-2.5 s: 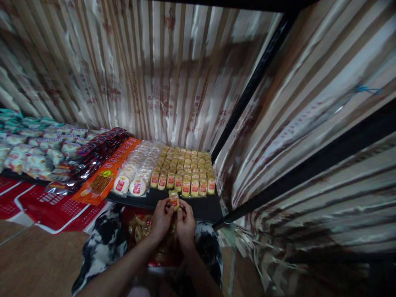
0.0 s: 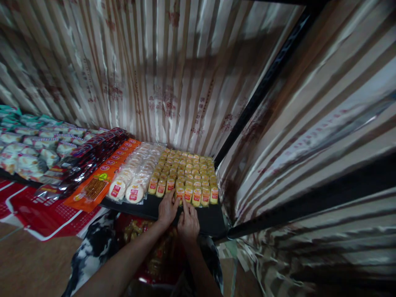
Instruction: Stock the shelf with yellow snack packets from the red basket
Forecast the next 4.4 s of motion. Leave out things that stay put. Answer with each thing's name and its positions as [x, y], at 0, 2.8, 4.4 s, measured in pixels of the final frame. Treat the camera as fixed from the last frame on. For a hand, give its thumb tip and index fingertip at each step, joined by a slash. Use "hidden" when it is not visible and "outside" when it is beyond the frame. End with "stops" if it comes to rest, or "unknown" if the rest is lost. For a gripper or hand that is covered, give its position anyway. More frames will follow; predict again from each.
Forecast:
right hand: [185, 214]/[184, 197] [164, 252]/[162, 237] [168, 244]/[165, 232]

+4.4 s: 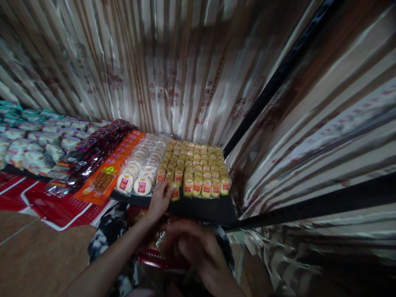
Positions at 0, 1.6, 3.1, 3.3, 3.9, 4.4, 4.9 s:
yellow snack packet with red label: [175, 192] [180, 185] stops
yellow snack packet with red label: hidden hidden hidden hidden [162, 233] [164, 228] [162, 223]
right hand: [182, 242]/[177, 228] [184, 202]/[184, 191] unknown

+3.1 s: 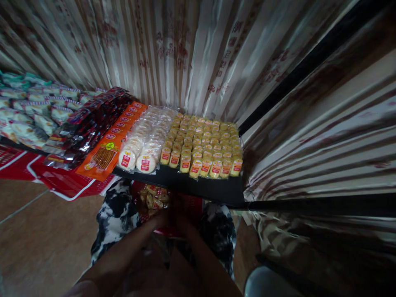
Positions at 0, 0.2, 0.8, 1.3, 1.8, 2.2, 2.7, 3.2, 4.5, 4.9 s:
yellow snack packet with red label: hidden hidden [167, 208] [170, 204] [168, 201] [171, 196] [171, 194] [171, 191] [175, 165] [176, 165]

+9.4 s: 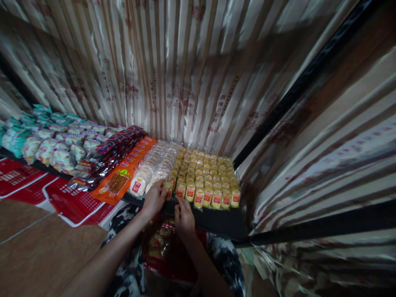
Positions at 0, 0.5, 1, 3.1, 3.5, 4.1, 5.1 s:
yellow snack packet with red label: hidden hidden hidden hidden hidden [164, 238] [167, 210]
right hand: [178, 207]/[175, 196] [180, 205]/[177, 195] [180, 205]/[177, 196] [171, 228]/[169, 226] [172, 243]/[166, 237] [176, 241]/[177, 227] [172, 223]/[171, 217]

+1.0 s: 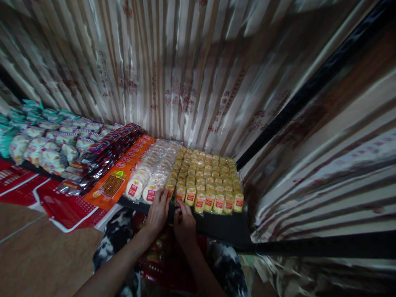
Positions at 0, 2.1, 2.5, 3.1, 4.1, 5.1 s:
yellow snack packet with red label: hidden hidden hidden [162, 247] [165, 216] [166, 200]
right hand: [179, 211]/[176, 201] [170, 233]/[167, 231] [170, 252]/[164, 245] [174, 250]/[176, 234] [171, 231]/[169, 225] [171, 214]/[169, 203]

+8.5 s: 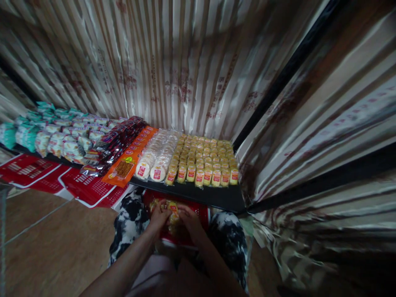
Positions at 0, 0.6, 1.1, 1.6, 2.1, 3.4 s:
yellow snack packet with red label: [173, 210] [178, 214] [184, 193] [182, 180] [181, 177] [180, 176]
left hand: [172, 211]/[166, 201] [180, 216]/[182, 211] [176, 197]/[175, 189] [177, 198]/[183, 187] [176, 195]/[181, 184] [170, 189]/[175, 182]
right hand: [178, 210]/[176, 208] [182, 227]/[176, 209] [185, 197]/[183, 194] [185, 186]/[186, 182] [184, 183]/[186, 181] [184, 181]/[182, 181]

